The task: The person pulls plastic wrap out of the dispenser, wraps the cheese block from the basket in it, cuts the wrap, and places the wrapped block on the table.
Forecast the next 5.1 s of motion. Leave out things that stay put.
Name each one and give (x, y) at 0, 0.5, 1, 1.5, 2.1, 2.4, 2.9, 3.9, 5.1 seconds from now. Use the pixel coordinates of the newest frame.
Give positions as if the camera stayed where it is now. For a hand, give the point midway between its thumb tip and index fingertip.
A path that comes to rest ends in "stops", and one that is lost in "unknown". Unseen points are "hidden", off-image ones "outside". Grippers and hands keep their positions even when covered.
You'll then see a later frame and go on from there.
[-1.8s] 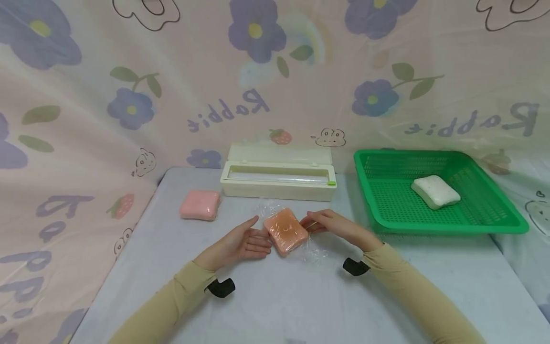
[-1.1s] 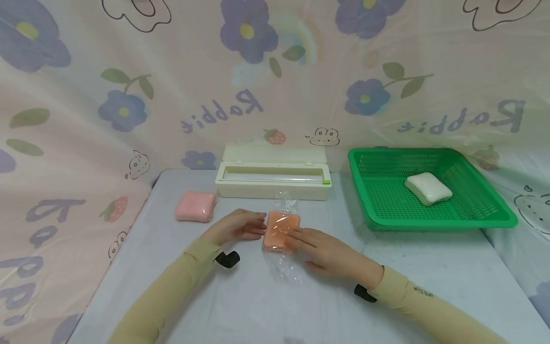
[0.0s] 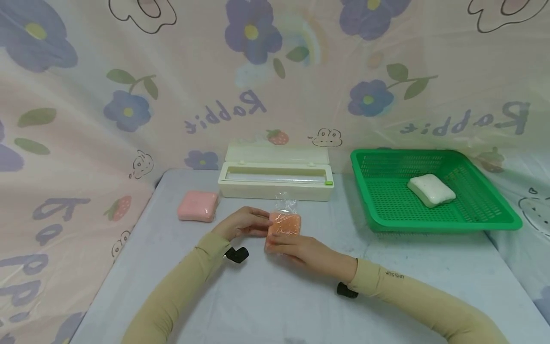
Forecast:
left hand: (273, 222) (273, 222) (273, 222) (273, 222) (273, 222) (273, 223) (269, 212) (263, 212) (269, 217)
right hand: (278, 255) (279, 234) (285, 222) (283, 263) (278, 252) (279, 251) (297, 249) (309, 212) (273, 261)

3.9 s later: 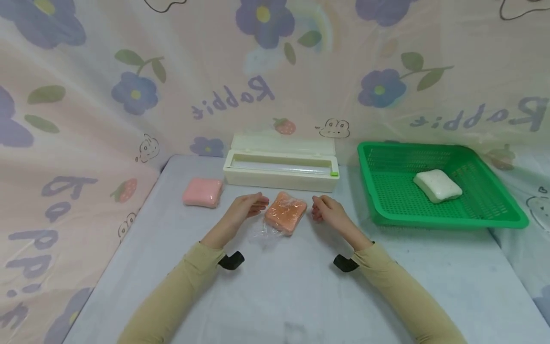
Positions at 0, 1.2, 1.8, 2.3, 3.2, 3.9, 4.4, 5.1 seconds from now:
right hand: (314, 204) (276, 250) (277, 247) (280, 235) (288, 214) (278, 235) (277, 229) (286, 209)

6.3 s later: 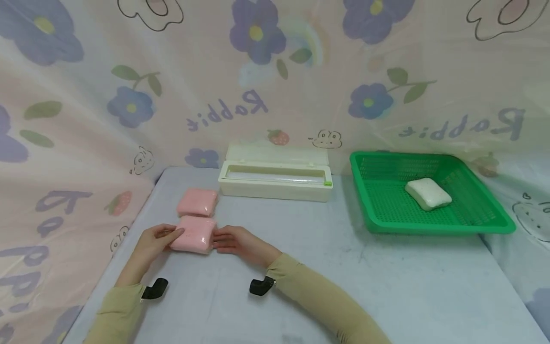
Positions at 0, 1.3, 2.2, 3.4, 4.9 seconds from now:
left hand: (181, 230) (230, 175) (237, 178) (239, 167) (229, 160)
right hand: (216, 235) (312, 180) (317, 183) (316, 178) (321, 167)

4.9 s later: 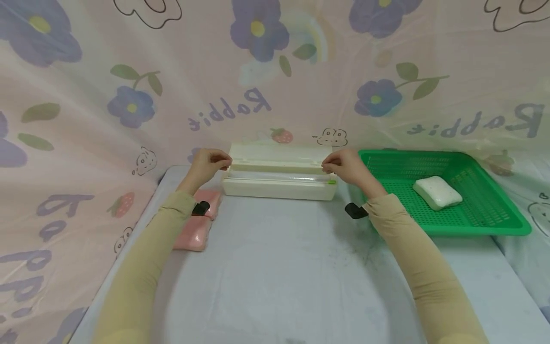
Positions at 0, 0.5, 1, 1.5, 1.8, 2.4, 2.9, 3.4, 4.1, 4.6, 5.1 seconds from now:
clear plastic wrap sheet: (278, 172) (279, 169) (278, 166) (277, 163) (276, 160) (271, 157) (271, 167) (269, 187) (268, 232) (271, 232) (272, 231)
left hand: (232, 161) (230, 154) (225, 149) (219, 149) (215, 144) (207, 140) (200, 149) (191, 186) (204, 265) (219, 265) (215, 267)
right hand: (326, 167) (329, 163) (333, 159) (336, 158) (338, 157) (341, 155) (343, 165) (345, 203) (323, 277) (323, 285) (351, 266)

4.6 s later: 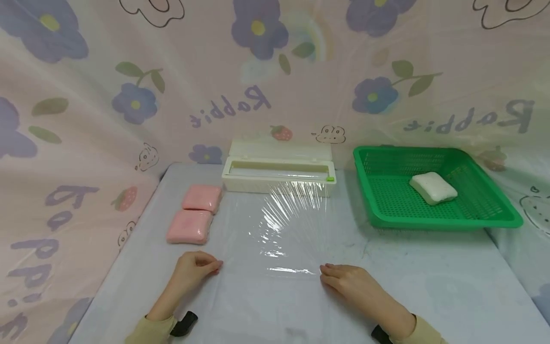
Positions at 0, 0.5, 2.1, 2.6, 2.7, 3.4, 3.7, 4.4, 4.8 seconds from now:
white cheese block: (433, 187) (433, 187) (433, 187) (431, 182) (431, 182) (430, 159) (407, 147) (341, 161) (303, 184)
right hand: (328, 284) (356, 262) unknown

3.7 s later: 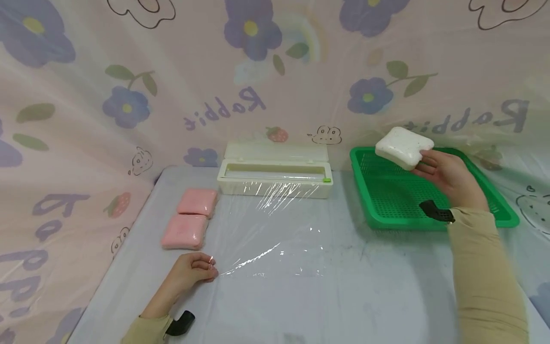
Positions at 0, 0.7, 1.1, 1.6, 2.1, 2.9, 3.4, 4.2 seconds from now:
white cheese block: (404, 147) (337, 162) (300, 187) (273, 223) (269, 234) stops
right hand: (425, 150) (357, 162) (320, 185) (290, 219) (285, 230) (284, 233) (290, 234) (322, 275)

